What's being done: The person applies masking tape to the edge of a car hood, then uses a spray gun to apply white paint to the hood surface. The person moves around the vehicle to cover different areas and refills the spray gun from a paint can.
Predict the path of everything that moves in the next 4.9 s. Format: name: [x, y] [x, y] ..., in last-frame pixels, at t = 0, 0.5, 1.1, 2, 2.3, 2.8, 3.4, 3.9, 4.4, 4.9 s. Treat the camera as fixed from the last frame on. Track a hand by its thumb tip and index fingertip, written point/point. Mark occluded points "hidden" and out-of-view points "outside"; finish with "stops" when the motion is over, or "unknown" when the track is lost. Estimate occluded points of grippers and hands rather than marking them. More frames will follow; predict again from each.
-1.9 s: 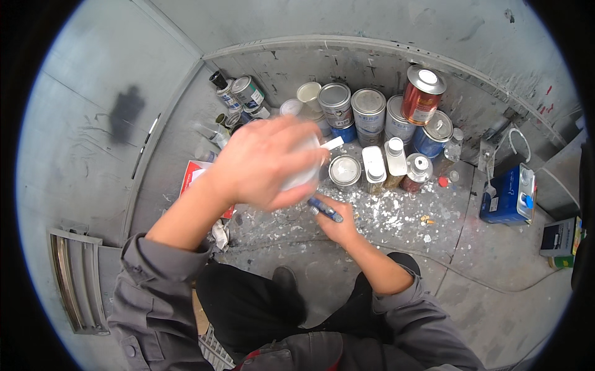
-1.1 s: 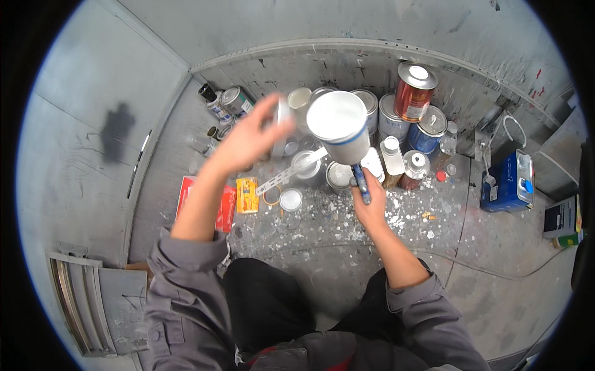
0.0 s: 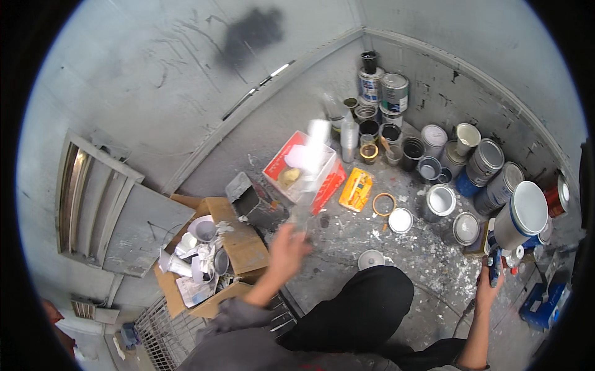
spray gun with white cup: [509, 230] [495, 215] [474, 234] [471, 234] [471, 234] [471, 222] [467, 203] [468, 207] stops
paint mixing stick: [309, 176] [229, 214] hidden hidden hidden hidden hidden hidden hidden hidden
left hand: [302, 234]/[300, 227] [203, 223]/[205, 221] [413, 345]/[417, 339] [458, 327]/[468, 312] [466, 324]/[470, 312] [479, 306]/[481, 297] [483, 284]/[487, 273] [485, 287]/[487, 279] [485, 291]/[486, 285] [484, 292]/[484, 288]
right hand: [484, 266]/[490, 256] [474, 257]/[482, 244] [470, 275]/[479, 264] [476, 271]/[483, 272] [477, 271]/[485, 270] [489, 258]/[491, 257] [491, 226]/[497, 222] [494, 230]/[500, 226] stops

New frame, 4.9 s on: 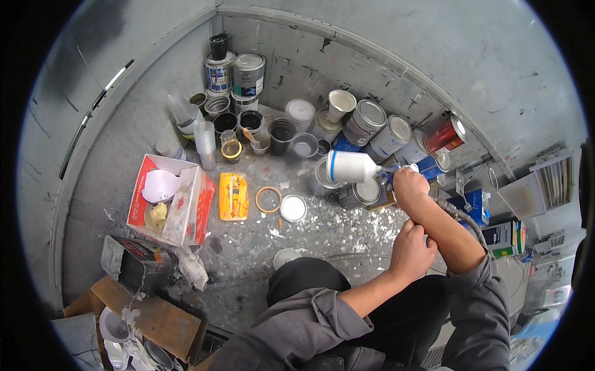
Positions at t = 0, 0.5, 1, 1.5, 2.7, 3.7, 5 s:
spray gun with white cup: [363, 169] [363, 168] [365, 171] [366, 168] [366, 173] [375, 174] [373, 174]
left hand: [428, 237]/[425, 234] [430, 238]/[427, 235] [431, 239]/[428, 235] [429, 238]/[427, 234] [431, 241]/[429, 236] [301, 215]/[305, 214] [274, 218]/[276, 214]
right hand: [401, 184]/[403, 179] [400, 184]/[402, 179] [402, 187]/[404, 181] [403, 186]/[405, 180] [404, 188]/[406, 182] [412, 201]/[412, 195] [412, 198]/[412, 191]

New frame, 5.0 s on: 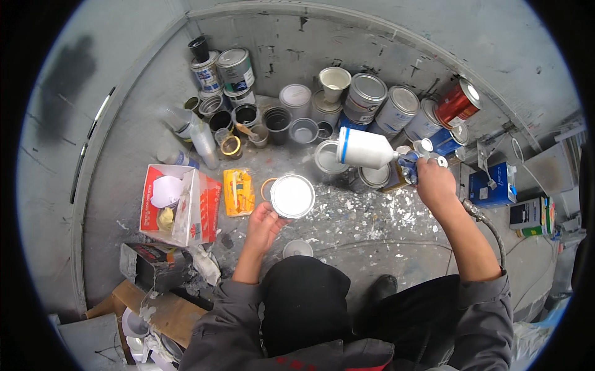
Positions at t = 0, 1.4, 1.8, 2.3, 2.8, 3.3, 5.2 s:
spray gun with white cup: [379, 154] [377, 155] [375, 155] [381, 154] [466, 124] [555, 187] [525, 174]
round paint can lid: [292, 196] [291, 213] [288, 215] [278, 205] [321, 143] [327, 156] [257, 69]
small can of white paint: [329, 160] [329, 160] [329, 160] [329, 160] [329, 160] [329, 160] [262, 76]
left hand: [275, 211]/[277, 206] [279, 230]/[278, 228] [277, 231]/[276, 229] [269, 219]/[269, 218] [319, 169]/[319, 158] [322, 174]/[322, 169] [265, 86]/[256, 62]
right hand: [425, 178]/[424, 169] [419, 174]/[420, 168] [417, 177]/[418, 171] [420, 185]/[420, 179] [448, 176]/[443, 177] [526, 196]/[522, 188] [500, 203]/[498, 200]

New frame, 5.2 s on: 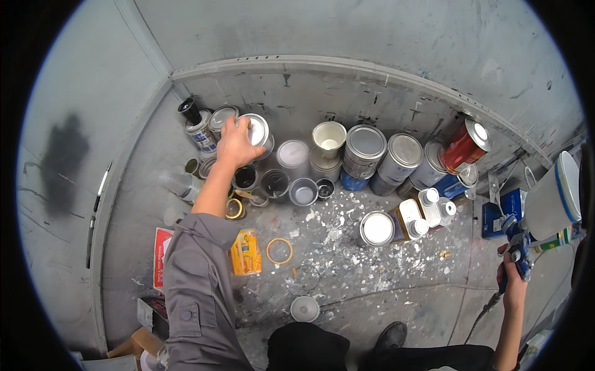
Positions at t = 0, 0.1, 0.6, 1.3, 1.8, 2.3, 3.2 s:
spray gun with white cup: [537, 218] [539, 220] [535, 219] [529, 212] [527, 213] [523, 210] [308, 246]
round paint can lid: [252, 130] [259, 133] [260, 136] [238, 153] [235, 152] [235, 152] [229, 158]
small can of white paint: [257, 139] [263, 142] [264, 144] [244, 162] [242, 160] [243, 160] [234, 165]
left hand: [260, 150]/[248, 125] [268, 154]/[256, 129] [270, 151]/[255, 132] [249, 171]/[232, 152] [248, 169]/[229, 152] [248, 168]/[230, 151] [244, 173]/[224, 157]
right hand: [509, 255]/[508, 249] [509, 258]/[508, 252] [507, 256]/[506, 249] [503, 252]/[502, 245] [501, 255]/[501, 247] [497, 256]/[496, 248] [336, 274]/[336, 256]

